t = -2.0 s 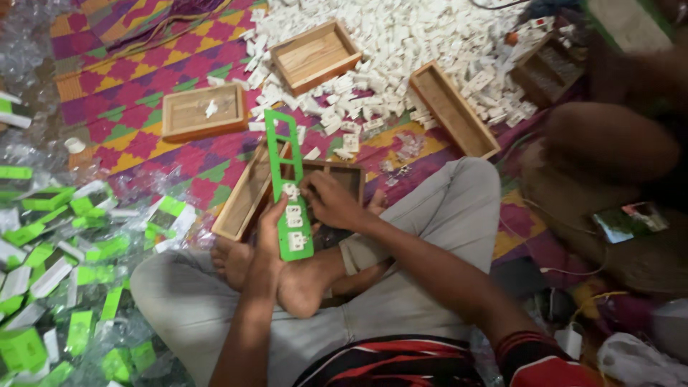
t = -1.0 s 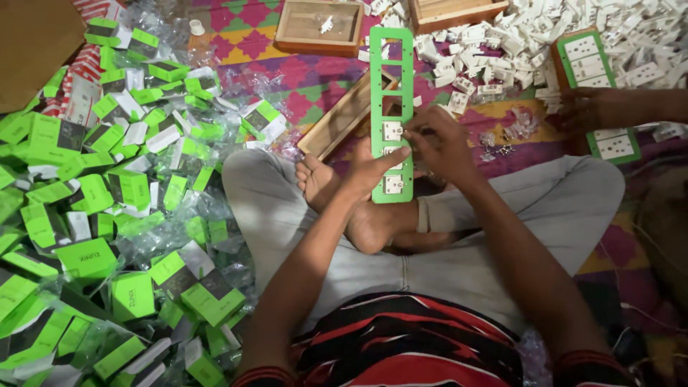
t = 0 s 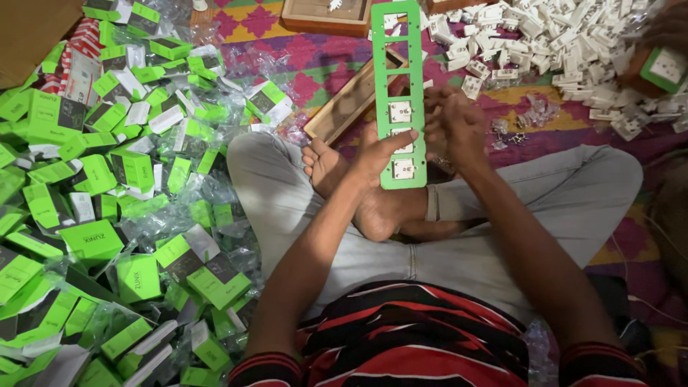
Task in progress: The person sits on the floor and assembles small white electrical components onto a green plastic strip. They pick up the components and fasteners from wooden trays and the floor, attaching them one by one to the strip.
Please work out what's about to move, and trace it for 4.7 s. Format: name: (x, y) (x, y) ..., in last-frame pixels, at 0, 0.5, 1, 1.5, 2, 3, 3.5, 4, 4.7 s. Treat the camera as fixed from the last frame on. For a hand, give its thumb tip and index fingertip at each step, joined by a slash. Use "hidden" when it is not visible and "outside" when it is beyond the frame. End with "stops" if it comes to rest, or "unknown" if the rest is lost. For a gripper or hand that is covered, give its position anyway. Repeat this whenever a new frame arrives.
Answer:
green plastic strip with white switch modules: (399, 95) (398, 94) (392, 91) (374, 85) (409, 77) (392, 90) (394, 95) (393, 94) (395, 76)
left hand: (415, 133)/(419, 122) (417, 129)/(421, 113) (410, 130)/(411, 112) (388, 119)/(371, 95) (391, 125)/(376, 89) (387, 133)/(378, 91) (389, 135)/(383, 97) (389, 136)/(385, 103) (396, 116)/(388, 90)
right hand: (452, 94)/(432, 92) (463, 96)/(431, 92) (442, 102)/(421, 104) (430, 119)/(433, 117) (411, 144)/(414, 139) (417, 110)/(413, 109) (400, 115)/(402, 111) (397, 117)/(402, 110) (445, 140)/(442, 129)

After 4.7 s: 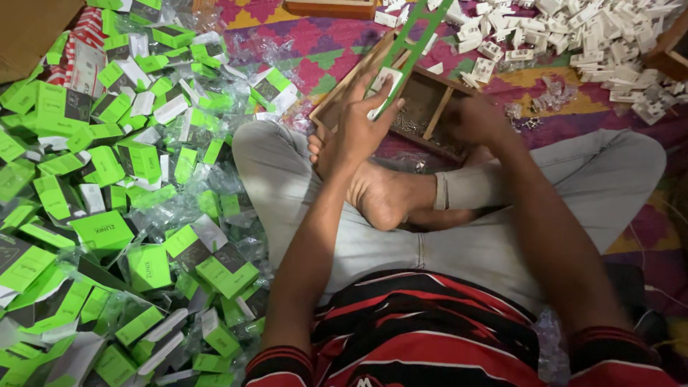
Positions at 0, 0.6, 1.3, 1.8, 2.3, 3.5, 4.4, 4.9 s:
green plastic strip with white switch modules: (399, 62) (390, 63) (394, 62) (404, 67) (426, 80) (415, 96) (419, 79) (418, 87)
left hand: (401, 104)/(392, 78) (373, 84)/(382, 67) (373, 85)/(386, 70) (384, 93)/(397, 83) (405, 103)/(414, 93) (420, 108)/(414, 90) (414, 101)/(413, 86) (415, 100)/(414, 88)
right hand: (453, 128)/(449, 117) (445, 145)/(444, 136) (444, 144)/(438, 137) (447, 119)/(444, 110) (429, 98)/(429, 85) (425, 100)/(428, 88) (421, 107)/(426, 99) (423, 111)/(425, 100)

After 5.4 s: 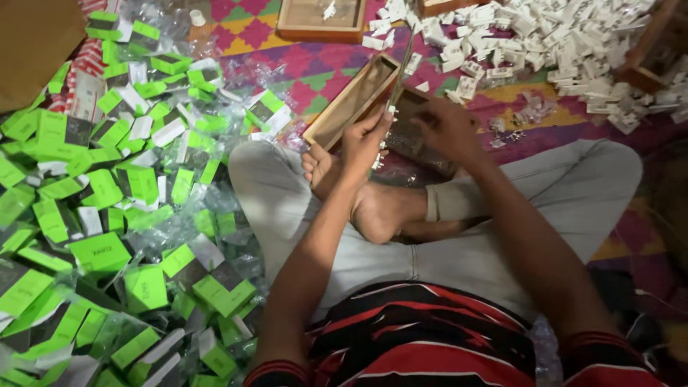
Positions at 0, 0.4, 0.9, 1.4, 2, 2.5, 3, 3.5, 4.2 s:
right hand: (415, 124)/(419, 113) (434, 157)/(429, 143) (421, 157)/(414, 142) (432, 168)/(431, 161) (433, 159)/(430, 151) (438, 151)/(422, 136) (434, 152)/(433, 143) (459, 123)/(453, 111) (464, 135)/(462, 125)

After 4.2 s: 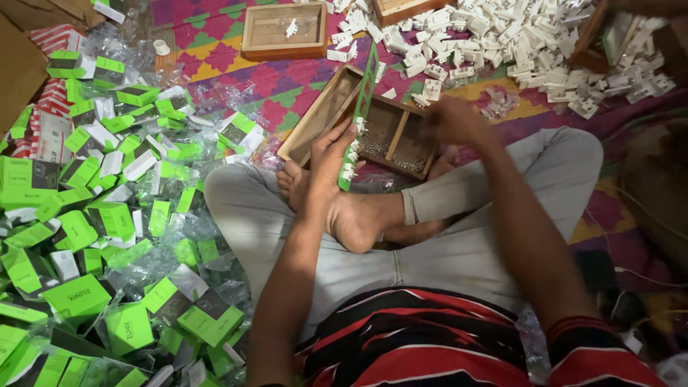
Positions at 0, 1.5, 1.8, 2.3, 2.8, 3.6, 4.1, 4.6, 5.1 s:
right hand: (431, 133)/(428, 123) (417, 140)/(411, 135) (417, 140)/(412, 136) (424, 138)/(416, 131) (429, 127)/(424, 122) (453, 114)/(450, 103) (414, 164)/(416, 158) (421, 145)/(415, 141) (419, 140)/(413, 137)

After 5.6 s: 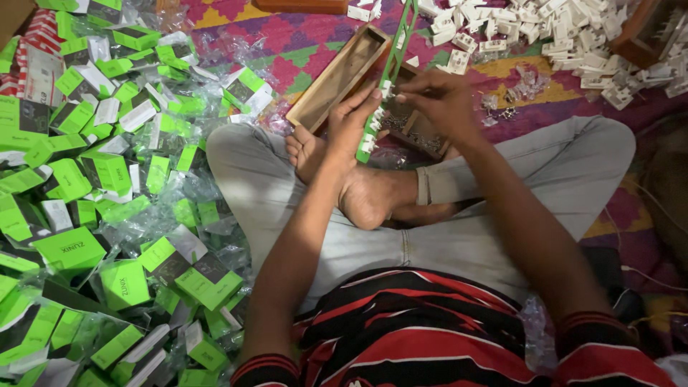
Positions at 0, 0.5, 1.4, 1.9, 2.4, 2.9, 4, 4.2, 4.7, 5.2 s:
left hand: (377, 95)/(379, 83) (382, 95)/(389, 90) (388, 101)/(389, 89) (386, 102)/(386, 91) (390, 103)/(387, 90) (377, 94)/(375, 82) (378, 95)/(377, 83) (379, 96)/(378, 84) (379, 96)/(377, 84) (388, 98)/(389, 85)
right hand: (404, 100)/(405, 90) (395, 97)/(398, 90) (400, 99)/(401, 89) (398, 114)/(395, 97) (404, 106)/(399, 86) (432, 138)/(420, 131) (433, 121)/(428, 120) (436, 120)/(430, 120) (432, 118)/(428, 111) (404, 96)/(399, 90)

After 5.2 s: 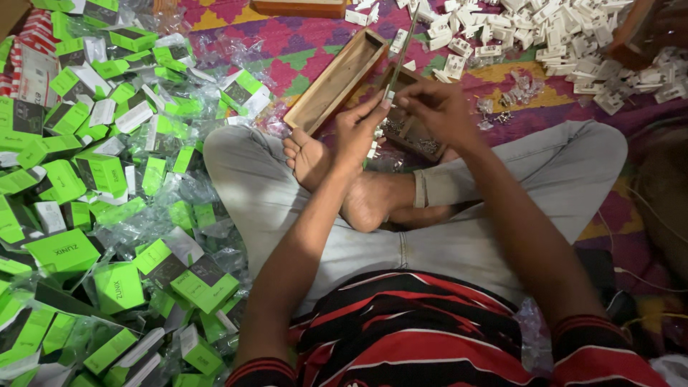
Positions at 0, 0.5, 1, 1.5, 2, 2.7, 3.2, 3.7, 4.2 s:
right hand: (402, 102)/(398, 97) (390, 103)/(391, 96) (395, 105)/(395, 94) (394, 106)/(398, 99) (393, 101)/(400, 96) (396, 105)/(398, 97) (397, 105)/(399, 95) (393, 105)/(396, 92) (387, 126)/(388, 87)

